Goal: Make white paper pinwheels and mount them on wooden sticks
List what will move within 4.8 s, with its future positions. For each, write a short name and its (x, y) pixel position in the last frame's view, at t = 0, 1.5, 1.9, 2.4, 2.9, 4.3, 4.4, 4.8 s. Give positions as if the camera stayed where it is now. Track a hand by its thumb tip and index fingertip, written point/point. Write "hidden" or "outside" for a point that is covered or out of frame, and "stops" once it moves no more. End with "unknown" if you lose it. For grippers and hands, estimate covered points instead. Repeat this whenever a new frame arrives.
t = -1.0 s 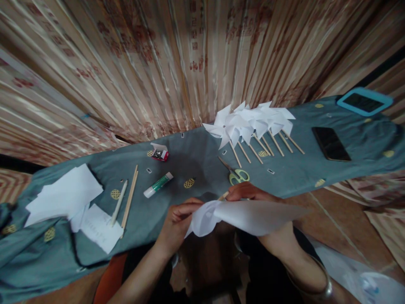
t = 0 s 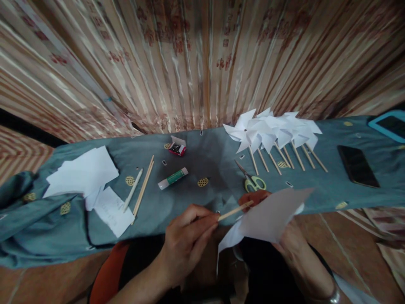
white paper pinwheel on a wooden stick: (254, 218) (207, 214) (207, 211) stops
left hand: (211, 228)/(226, 218) (211, 240)/(211, 235) (212, 239)/(213, 234) (216, 235)/(216, 234) (216, 235)/(216, 234) (218, 257)/(227, 255) (219, 258)/(228, 258) (216, 255)/(224, 262)
right hand: (250, 212)/(245, 205) (211, 209)/(213, 208) (204, 207)/(210, 205) (213, 208)/(210, 203) stops

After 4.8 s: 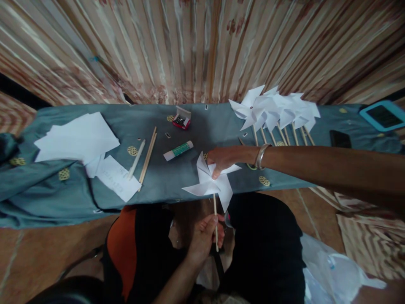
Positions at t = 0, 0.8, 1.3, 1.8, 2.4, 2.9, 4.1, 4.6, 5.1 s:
white paper pinwheel on a wooden stick: (212, 179) (211, 179) (211, 180) (211, 180) (211, 180) (219, 163) (255, 132) (229, 114) (227, 113)
left hand: (220, 214)/(225, 222) (225, 213)/(230, 220) (213, 214)/(218, 219) (200, 210)/(202, 213) (200, 210)/(202, 214) (207, 206)/(206, 204) (221, 163)/(222, 162) (216, 148)/(216, 151) (219, 151)/(217, 151)
right hand: (216, 179)/(214, 173) (215, 179)/(213, 171) (214, 179)/(210, 170) (214, 178)/(212, 173) (214, 179)/(219, 172) (255, 120)/(247, 121) (256, 131)/(253, 131) (268, 120)/(261, 129) (264, 120)/(253, 121)

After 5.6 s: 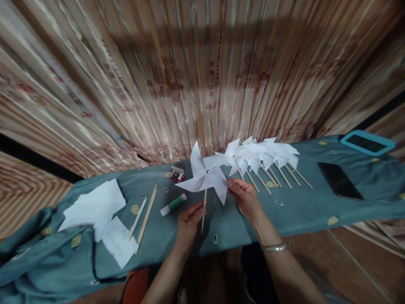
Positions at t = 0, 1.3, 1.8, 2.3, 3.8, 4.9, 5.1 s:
white paper pinwheel on a wooden stick: (208, 172) (212, 175) (204, 172) (207, 175) (194, 181) (200, 178) (202, 178)
left hand: (205, 208)/(206, 203) (208, 210)/(208, 206) (202, 207)/(203, 202) (204, 211)/(205, 207) (204, 222)/(201, 212) (202, 215)/(198, 208) (203, 216)/(199, 208)
right hand: (227, 184)/(226, 183) (238, 179)/(238, 179) (220, 190)/(225, 196) (205, 202)/(205, 203) (201, 202)/(204, 208) (214, 191)/(213, 197) (216, 192)/(215, 196)

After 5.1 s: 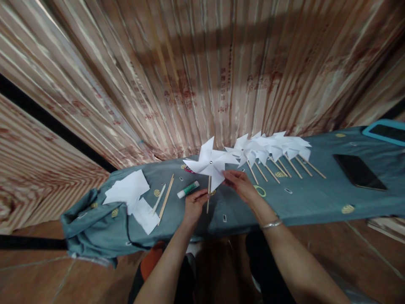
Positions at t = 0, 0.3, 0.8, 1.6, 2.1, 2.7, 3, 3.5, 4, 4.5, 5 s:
white paper pinwheel on a wooden stick: (211, 163) (211, 163) (209, 163) (216, 164) (215, 163) (219, 167) (218, 165) (217, 165) (216, 164) (214, 164) (221, 168)
right hand: (222, 172)/(222, 178) (216, 175)/(218, 183) (233, 166)/(233, 174) (229, 169)/(229, 176) (217, 177)/(218, 187) (237, 166)/(235, 168) (233, 170)/(233, 173) (228, 174)/(230, 177) (220, 178)/(223, 183) (222, 177)/(222, 184) (239, 167)/(238, 166)

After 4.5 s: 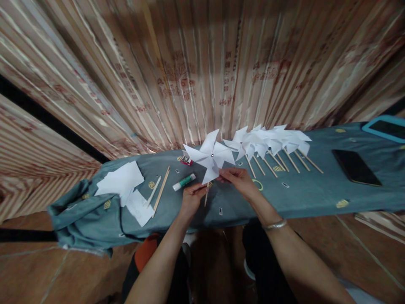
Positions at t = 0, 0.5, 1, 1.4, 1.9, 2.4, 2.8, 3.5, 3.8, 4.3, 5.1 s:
white paper pinwheel on a wooden stick: (212, 156) (219, 160) (219, 159) (218, 159) (216, 158) (215, 157) (220, 161) (231, 170) (237, 178) (237, 177) (234, 173)
left hand: (211, 188)/(210, 183) (214, 193)/(212, 187) (213, 192)/(212, 186) (214, 192)/(213, 187) (213, 190)/(211, 184) (212, 190)/(211, 184) (213, 193)/(212, 188) (216, 202)/(216, 197) (218, 206)/(220, 203) (219, 206)/(221, 203) (218, 205)/(219, 201)
right hand: (220, 170)/(220, 177) (238, 159)/(237, 159) (236, 161)/(237, 164) (229, 168)/(230, 167) (222, 171)/(225, 171) (223, 169)/(225, 169) (239, 160)/(239, 162) (250, 159)/(243, 158) (245, 171)/(240, 160) (243, 169)/(240, 161) (245, 166)/(241, 161)

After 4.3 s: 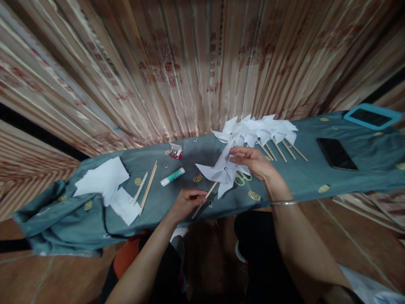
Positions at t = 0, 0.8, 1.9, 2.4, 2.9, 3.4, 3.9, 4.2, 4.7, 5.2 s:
white paper pinwheel on a wooden stick: (225, 170) (222, 165) (200, 150) (202, 151) (198, 149) (200, 149) (201, 150) (210, 153) (205, 150) (202, 148)
left hand: (208, 200)/(210, 197) (207, 198)/(207, 194) (200, 186)/(199, 179) (200, 187)/(199, 181) (199, 185)/(197, 179) (202, 184)/(200, 178) (201, 185)/(199, 179) (206, 189)/(204, 184) (204, 185)/(202, 180) (204, 183)/(202, 178)
right hand: (230, 161)/(228, 152) (232, 157)/(229, 152) (201, 173)/(205, 171) (226, 155)/(226, 154) (213, 164)/(217, 168) (199, 173)/(203, 177) (233, 152)/(233, 155) (230, 153)/(230, 152) (222, 159)/(226, 164) (210, 167)/(217, 173)

